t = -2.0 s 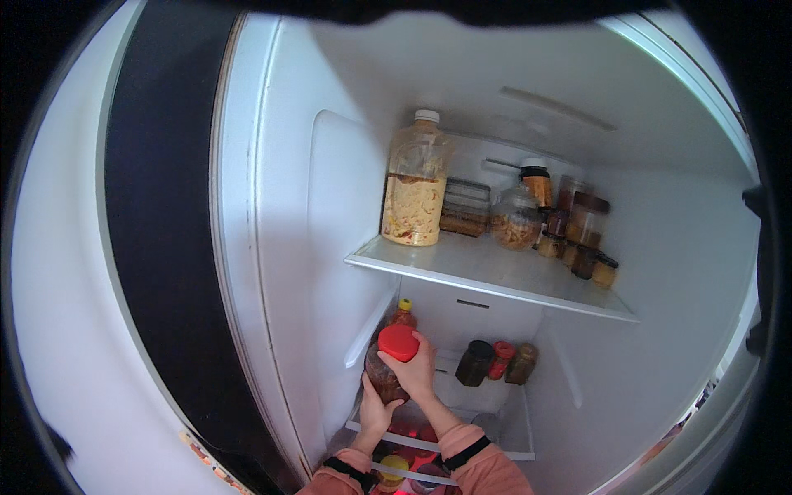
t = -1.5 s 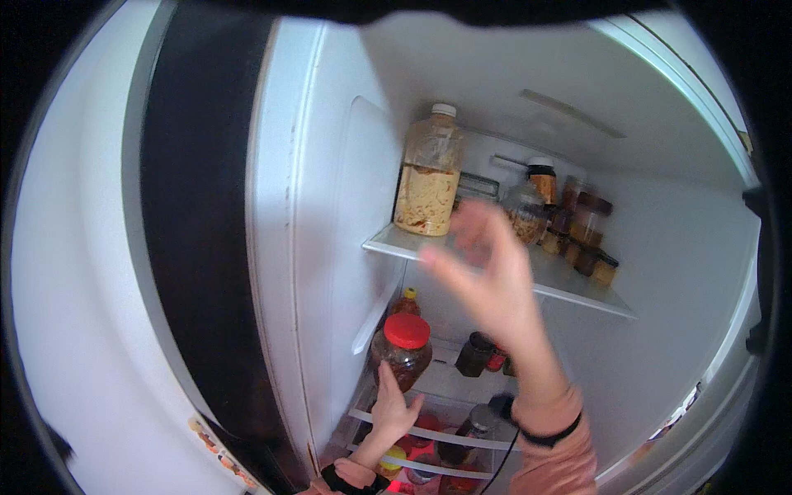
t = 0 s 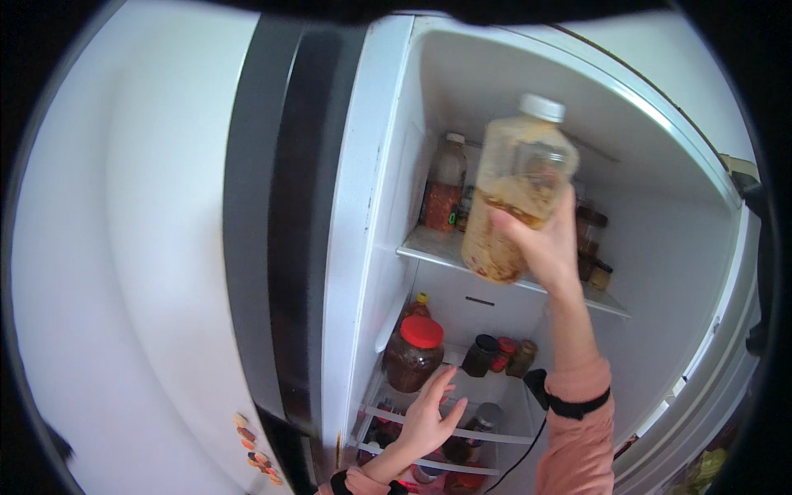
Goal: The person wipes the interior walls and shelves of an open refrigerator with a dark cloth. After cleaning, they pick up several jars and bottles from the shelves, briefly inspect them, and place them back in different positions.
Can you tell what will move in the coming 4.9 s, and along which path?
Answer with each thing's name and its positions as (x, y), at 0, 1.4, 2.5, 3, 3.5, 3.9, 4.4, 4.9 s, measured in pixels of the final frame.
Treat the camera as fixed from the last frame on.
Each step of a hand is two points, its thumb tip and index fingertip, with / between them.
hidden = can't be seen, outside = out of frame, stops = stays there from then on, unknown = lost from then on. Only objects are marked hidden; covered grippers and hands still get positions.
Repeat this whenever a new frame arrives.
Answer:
white-capped bottle with beige contents: (516, 194) (527, 368) stops
round glass jar with clear lid: (534, 234) (534, 234) (534, 234) (530, 232) (544, 236) (582, 234) (528, 413) (480, 385)
left hand: (465, 401)/(453, 367) (452, 438)/(450, 420) (458, 446)/(453, 423) (464, 451)/(459, 427) (465, 448)/(460, 424) (513, 408)/(505, 383) (483, 441)/(490, 403) (482, 406)/(461, 382)
right hand: (494, 213)/(540, 172) (510, 370)/(545, 366) (530, 216)/(549, 204) (519, 217)/(546, 204) (536, 215)/(567, 209) (594, 203)/(615, 210) (534, 409)/(554, 378) (474, 380)/(499, 365)

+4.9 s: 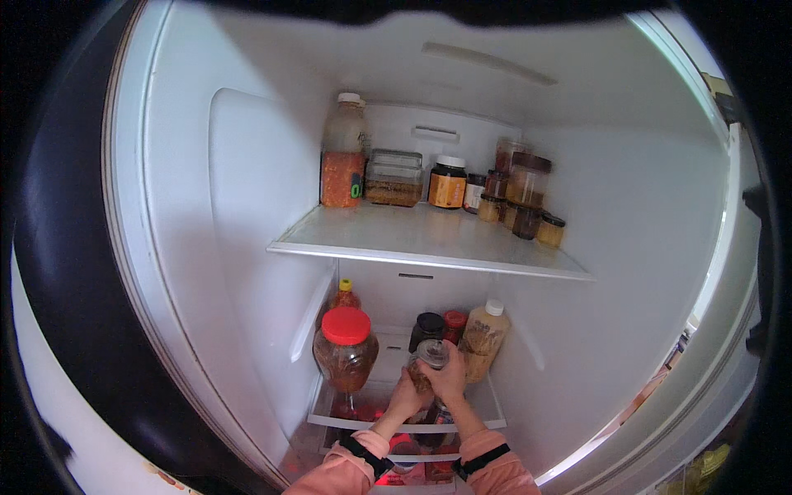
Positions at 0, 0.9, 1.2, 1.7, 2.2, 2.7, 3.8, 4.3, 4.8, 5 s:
dark jar with yellow label and white lid: (448, 182) (448, 182) (448, 182) (454, 191) (462, 192) (524, 212) (428, 459) (441, 460) (443, 440) (437, 435)
left hand: (435, 388)/(408, 365) (443, 383)/(416, 351) (485, 326)/(481, 298) (479, 283)/(470, 260) (477, 283)/(467, 260) (503, 326)/(422, 224) (442, 490)/(386, 443) (451, 479)/(403, 456) (436, 458)/(421, 463) (436, 456)/(428, 467)
right hand: (419, 363)/(445, 340) (476, 256)/(483, 232) (461, 180)/(484, 174) (431, 171)/(463, 160) (451, 171)/(478, 155) (572, 203)/(555, 136) (486, 460)/(448, 407) (496, 465)/(464, 417) (503, 459)/(471, 393) (453, 479)/(455, 411)

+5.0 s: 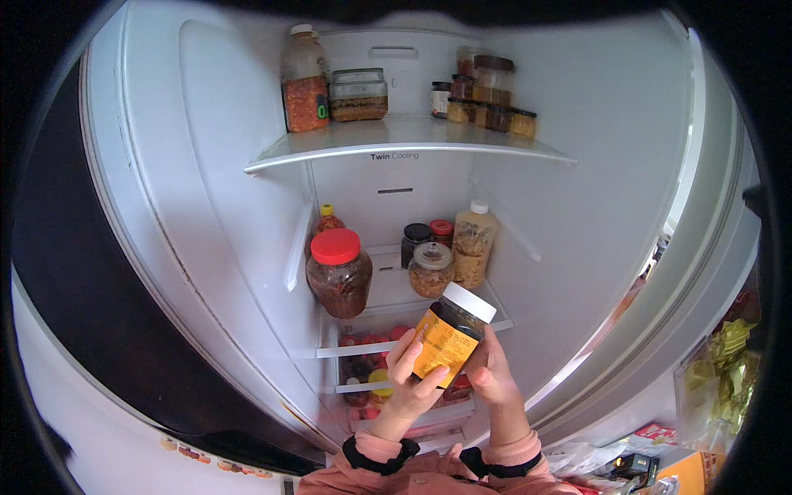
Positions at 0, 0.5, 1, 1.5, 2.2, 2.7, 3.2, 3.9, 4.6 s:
dark jar with yellow label and white lid: (449, 335) (450, 339) (453, 340) (454, 339) (460, 339) (464, 341) (472, 345) (468, 350) (469, 351)
left hand: (452, 360)/(448, 369) (455, 361)/(440, 373) (459, 361)/(443, 372) (460, 359)/(446, 370) (465, 361)/(452, 371) (468, 361)/(455, 372) (474, 373)/(483, 384) (472, 371)/(461, 386) (476, 370)/(449, 382)
right hand: (478, 374)/(462, 308) (449, 365)/(459, 313) (455, 365)/(464, 312) (458, 363)/(466, 312) (463, 365)/(469, 315) (468, 366)/(472, 316) (487, 367)/(476, 322) (487, 372)/(472, 325) (495, 373)/(479, 317)

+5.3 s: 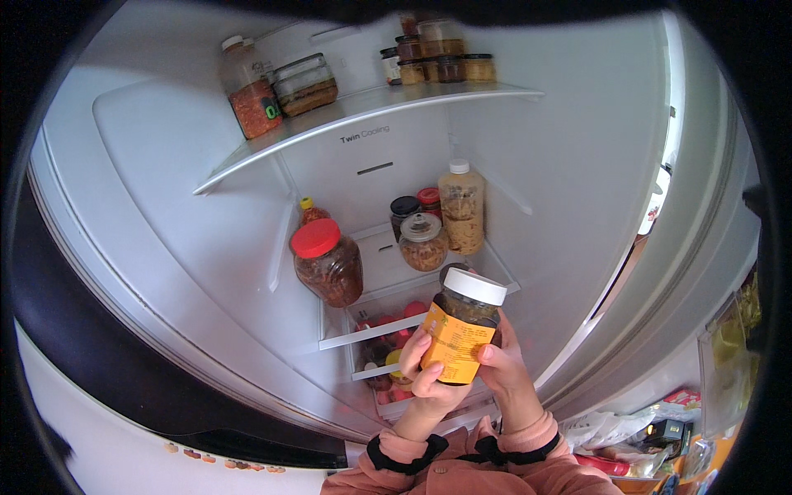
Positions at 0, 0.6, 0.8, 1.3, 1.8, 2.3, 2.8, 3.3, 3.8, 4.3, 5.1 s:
dark jar with yellow label and white lid: (460, 327) (466, 324) (467, 322) (467, 319) (450, 339) (476, 255) (477, 249) stops
clear jar with brown lid: (441, 36) (441, 36) (441, 36) (441, 36) (441, 36) (441, 36) (441, 36) (441, 36) (441, 36) (450, 40) (445, 19)
left hand: (475, 345)/(436, 363) (478, 345)/(445, 361) (478, 348)/(453, 359) (477, 350)/(455, 352) (448, 373)/(441, 330) (482, 279)/(450, 250) (485, 271)/(458, 249) (484, 274)/(457, 242) (408, 193)/(397, 173) (385, 117)/(367, 111) (388, 117)/(368, 120)
right hand: (479, 351)/(469, 283) (481, 344)/(468, 287) (483, 341)/(469, 289) (484, 334)/(469, 289) (458, 354)/(457, 304) (476, 276)/(488, 252) (481, 268)/(487, 243) (458, 213)/(468, 183) (375, 23)/(392, 15) (423, 22)/(456, 8) (428, 7)/outside

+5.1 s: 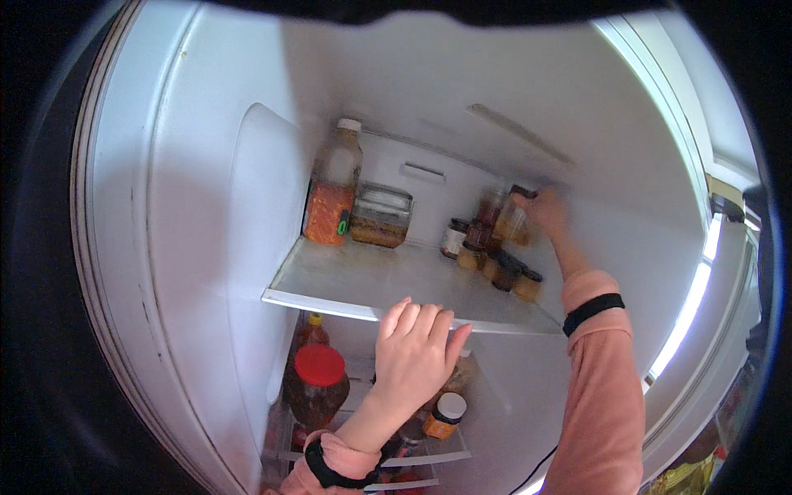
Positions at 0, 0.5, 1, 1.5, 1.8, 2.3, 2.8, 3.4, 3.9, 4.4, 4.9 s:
large jar with red lid: (316, 387) (316, 387) (316, 387) (316, 387) (317, 383) (342, 377) (352, 351) stops
clear jar with brown lid: (517, 215) (544, 281) (370, 399) (353, 369) (357, 361) (399, 358) (400, 393) (356, 401) (362, 405) stops
left hand: (467, 328)/(448, 318) (420, 345)/(427, 328) (345, 416)/(342, 405) (332, 438)/(320, 422) (329, 415)/(283, 389) (354, 407)/(328, 389) (348, 381)/(342, 369) (336, 385)/(335, 381) (416, 397)/(414, 387) (425, 435)/(427, 423) (434, 442)/(438, 431)
right hand: (511, 198)/(538, 201) (570, 271)/(560, 275) (363, 404)/(379, 376) (340, 369)/(356, 351) (348, 364)/(366, 342) (387, 364)/(412, 335) (392, 402)/(411, 371) (347, 410)/(362, 382) (520, 277)/(535, 269) (509, 289)/(523, 268) (495, 273)/(511, 256)

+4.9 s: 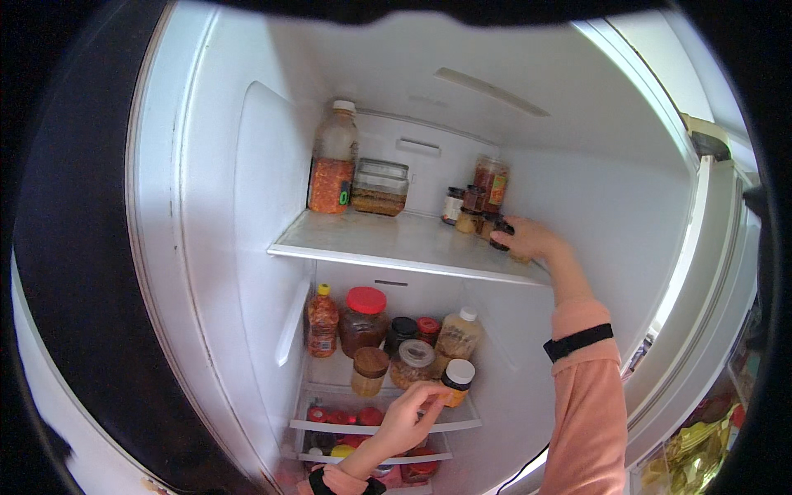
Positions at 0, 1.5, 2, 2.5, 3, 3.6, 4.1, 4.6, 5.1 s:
small dark jar with black lid: (502, 235) (342, 402) (319, 387) (316, 382) (309, 369) stops
small yellow jar with black lid: (521, 252) (357, 401) (351, 403) (352, 400) (331, 371) stops
small yellow jar with black lid: hidden (511, 237) (511, 237) (511, 237) (511, 237) (511, 237) (511, 237) (507, 246) (461, 285)
small yellow jar with black lid: (488, 228) (488, 228) (488, 228) (488, 228) (488, 228) (488, 228) (488, 228) (486, 233) (485, 289)
left hand: (441, 402)/(445, 391) (355, 414)/(339, 385) (328, 397)/(307, 376) (320, 401)/(303, 382) (312, 376)/(300, 363) (375, 386)/(359, 362) (386, 398)/(378, 377) (392, 401)/(386, 384) (376, 408)/(369, 389)
right hand: (494, 235)/(509, 219) (343, 409)/(343, 385) (339, 404)/(347, 389) (346, 407)/(360, 387) (334, 393)/(334, 375) (485, 230)/(503, 211) (488, 225)/(500, 220) (475, 230)/(495, 224) (490, 311)/(467, 259)

